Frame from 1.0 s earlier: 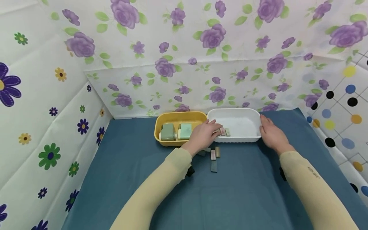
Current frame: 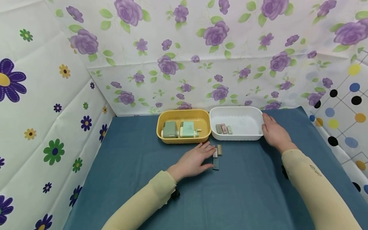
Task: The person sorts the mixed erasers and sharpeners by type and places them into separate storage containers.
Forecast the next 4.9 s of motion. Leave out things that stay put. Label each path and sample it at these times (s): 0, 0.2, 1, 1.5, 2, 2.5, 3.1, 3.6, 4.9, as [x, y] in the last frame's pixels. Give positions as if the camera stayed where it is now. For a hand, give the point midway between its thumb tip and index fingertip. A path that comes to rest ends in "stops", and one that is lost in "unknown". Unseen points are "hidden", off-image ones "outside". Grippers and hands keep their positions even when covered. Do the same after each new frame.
dark teal eraser: [216, 164] [216, 164] [217, 167] [218, 167] [217, 166] [216, 164] [215, 162] [213, 161] [216, 155]
left hand: [212, 156] [215, 161] [215, 164] [216, 164] [216, 163] [215, 161] [214, 160] [212, 158] [214, 153]

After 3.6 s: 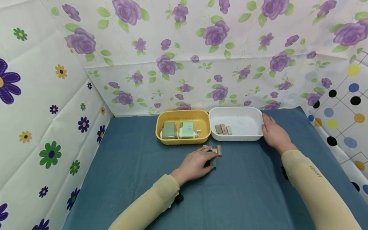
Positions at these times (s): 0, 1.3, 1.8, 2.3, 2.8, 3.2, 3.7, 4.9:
dark teal eraser: [213, 162] [216, 157] [216, 153] [218, 155] [221, 151] [227, 147] [227, 141] [231, 129]
left hand: [212, 159] [214, 154] [214, 152] [217, 153] [220, 150] [226, 146] [226, 140] [228, 127]

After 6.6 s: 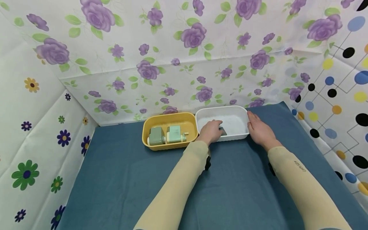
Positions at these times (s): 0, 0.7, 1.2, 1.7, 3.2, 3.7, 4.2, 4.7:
left hand: [220, 125] [217, 127] [208, 134] [201, 144] [202, 150] [207, 149] stops

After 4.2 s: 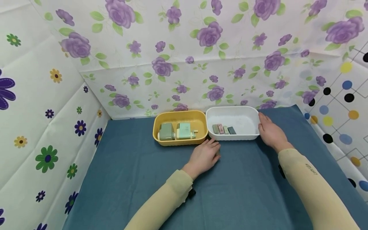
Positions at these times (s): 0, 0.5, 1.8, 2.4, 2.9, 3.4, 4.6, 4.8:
tan eraser: hidden hidden [218, 153] [221, 151] [225, 152] [228, 152] [228, 142] [227, 138]
left hand: [217, 150] [217, 150] [218, 151] [220, 150] [226, 149] [228, 150] [228, 142] [227, 138]

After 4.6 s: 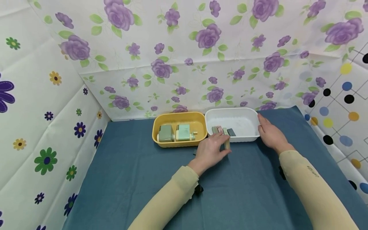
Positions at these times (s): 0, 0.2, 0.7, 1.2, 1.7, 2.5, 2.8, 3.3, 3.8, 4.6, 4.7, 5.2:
tan eraser: [227, 144] [227, 140] [218, 126] hidden hidden hidden [211, 123] stops
left hand: [227, 143] [226, 139] [218, 126] [211, 121] [210, 121] [211, 120] [212, 121] [209, 122] [211, 138] [210, 155] stops

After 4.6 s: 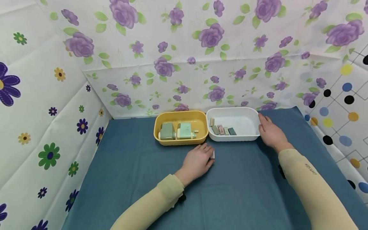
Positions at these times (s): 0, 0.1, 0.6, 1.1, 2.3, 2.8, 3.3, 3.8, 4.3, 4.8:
pale pink eraser: [213, 154] [213, 154] [213, 154] [213, 154] [216, 155] [217, 154] [219, 148] [216, 142] [212, 130] [214, 124]
left hand: [211, 154] [211, 154] [211, 152] [211, 151] [213, 156] [216, 153] [218, 148] [215, 141] [212, 130] [214, 127]

